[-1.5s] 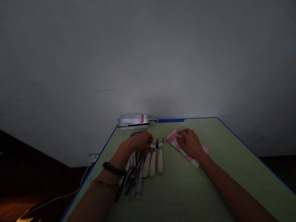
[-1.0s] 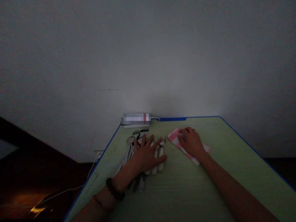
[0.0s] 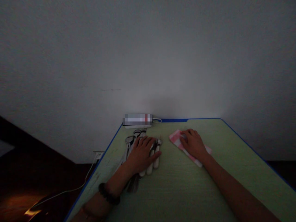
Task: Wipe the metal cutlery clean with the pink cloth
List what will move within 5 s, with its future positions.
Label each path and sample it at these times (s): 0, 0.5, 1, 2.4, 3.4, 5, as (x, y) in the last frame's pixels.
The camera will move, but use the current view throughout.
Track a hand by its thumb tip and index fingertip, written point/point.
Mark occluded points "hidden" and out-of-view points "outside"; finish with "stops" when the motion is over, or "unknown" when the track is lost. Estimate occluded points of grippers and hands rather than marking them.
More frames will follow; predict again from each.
pink and white striped cloth: (186, 149) (186, 149) (186, 149) (186, 149) (186, 149) (178, 128)
cream-handled fork: (157, 152) (157, 152) (162, 149) (160, 146) (157, 145) (165, 139)
left hand: (159, 153)/(157, 140) (160, 151)/(157, 152) (161, 159)/(157, 156) (158, 154)/(161, 143) (160, 151)/(162, 144) (163, 146)/(160, 136)

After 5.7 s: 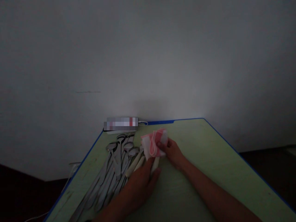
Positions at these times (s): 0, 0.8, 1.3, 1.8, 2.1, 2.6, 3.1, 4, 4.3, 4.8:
pink and white striped cloth: (154, 143) (156, 143) (161, 139) (162, 142) (162, 144) (162, 140) (158, 146) (167, 138) (166, 138) (162, 124)
cream-handled fork: (156, 161) (154, 160) (153, 145) (161, 150) (160, 157) (160, 155) (162, 165) (163, 154) (162, 151) (152, 112)
left hand: (158, 171)/(158, 159) (156, 168)/(158, 156) (151, 163)/(155, 155) (159, 173)/(167, 161) (158, 175)/(168, 166) (158, 173)/(166, 162) (162, 179)/(167, 168) (157, 173)/(166, 165) (157, 168)/(164, 159) (148, 118)/(144, 125)
right hand: (159, 144)/(157, 142) (162, 141)/(158, 142) (167, 140)/(164, 137) unknown

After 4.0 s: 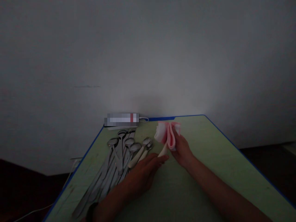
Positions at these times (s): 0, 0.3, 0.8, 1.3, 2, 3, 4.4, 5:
pink and white striped cloth: (168, 134) (168, 134) (163, 119) (162, 136) (167, 131) (166, 138) (171, 145) (169, 146)
cream-handled fork: (164, 149) (164, 146) (154, 107) (153, 112) (152, 119) hidden hidden hidden
left hand: (159, 167)/(168, 159) (158, 162)/(166, 154) (150, 113)/(146, 120) (156, 121)/(154, 127) (149, 118)/(146, 126) (160, 122)/(154, 134) (165, 125)/(159, 135) (164, 126)/(157, 136)
right hand: (172, 130)/(167, 135) (168, 132)/(164, 136) (163, 112)/(160, 120) (158, 127)/(151, 131) (168, 118)/(162, 131) (160, 129)/(157, 131) (163, 134)/(166, 142) (161, 136)/(166, 144)

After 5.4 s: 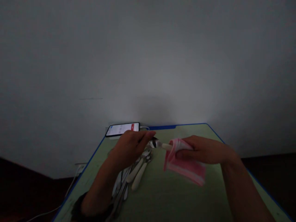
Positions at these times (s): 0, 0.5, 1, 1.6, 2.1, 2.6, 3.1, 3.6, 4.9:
pink and white striped cloth: (183, 163) (183, 156) (169, 160) (176, 159) (178, 147) (176, 157) (180, 160) (177, 160) (181, 164)
left hand: (155, 136)/(150, 146) (155, 136)/(154, 139) (163, 141)/(163, 144) (156, 140)/(156, 140) (146, 142)/(146, 142) (159, 146)/(155, 149) (151, 138)/(147, 144) (157, 149)/(153, 157) (153, 144)/(146, 155)
right hand: (177, 156)/(180, 160) (175, 148)/(177, 153) (165, 156)/(170, 158) (170, 153)/(172, 157) (177, 145)/(171, 143) (171, 149)/(174, 152) (176, 154)/(176, 154) (172, 153)/(173, 158) (171, 154)/(177, 157)

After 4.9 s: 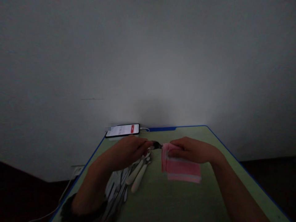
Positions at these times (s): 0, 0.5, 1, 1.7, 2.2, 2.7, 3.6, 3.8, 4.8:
pink and white striped cloth: (179, 164) (178, 162) (174, 163) (176, 159) (179, 158) (175, 161) (173, 160) (173, 160) (183, 160)
cream-handled fork: (162, 147) (156, 142) (159, 142) (163, 142) (162, 141) (161, 140) (161, 138) (169, 140) (212, 130)
left hand: (152, 145)/(146, 156) (143, 137)/(140, 147) (163, 144)/(155, 154) (159, 141)/(153, 152) (152, 138)/(150, 147) (162, 143)/(155, 153) (148, 133)/(150, 135) (158, 135)/(158, 138) (176, 163)/(176, 157)
right hand: (170, 155)/(175, 158) (172, 153)/(177, 152) (164, 148)/(169, 153) (168, 149)/(175, 152) (169, 150)/(176, 150) (165, 149)/(172, 152) (171, 142)/(169, 136) (170, 140)/(167, 146) (210, 131)/(212, 132)

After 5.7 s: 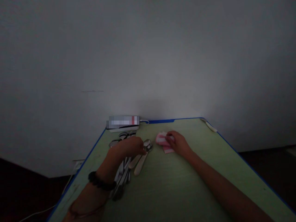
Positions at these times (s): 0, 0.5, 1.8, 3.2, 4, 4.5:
pink and white striped cloth: (165, 141) (158, 136) (163, 137) (169, 133) (168, 134) (164, 130)
cream-handled fork: (142, 160) (146, 154) (146, 141) (148, 139) (160, 137) (164, 144)
left hand: (145, 153)/(140, 154) (147, 157)/(144, 154) (151, 142)/(146, 152) (149, 143)/(146, 147) (162, 144)/(164, 147) (166, 151)/(167, 147)
right hand: (167, 137)/(166, 136) (165, 143)/(160, 137) (172, 133)/(170, 135) (176, 139)/(175, 137) (171, 134)/(167, 131) (171, 129)/(168, 129)

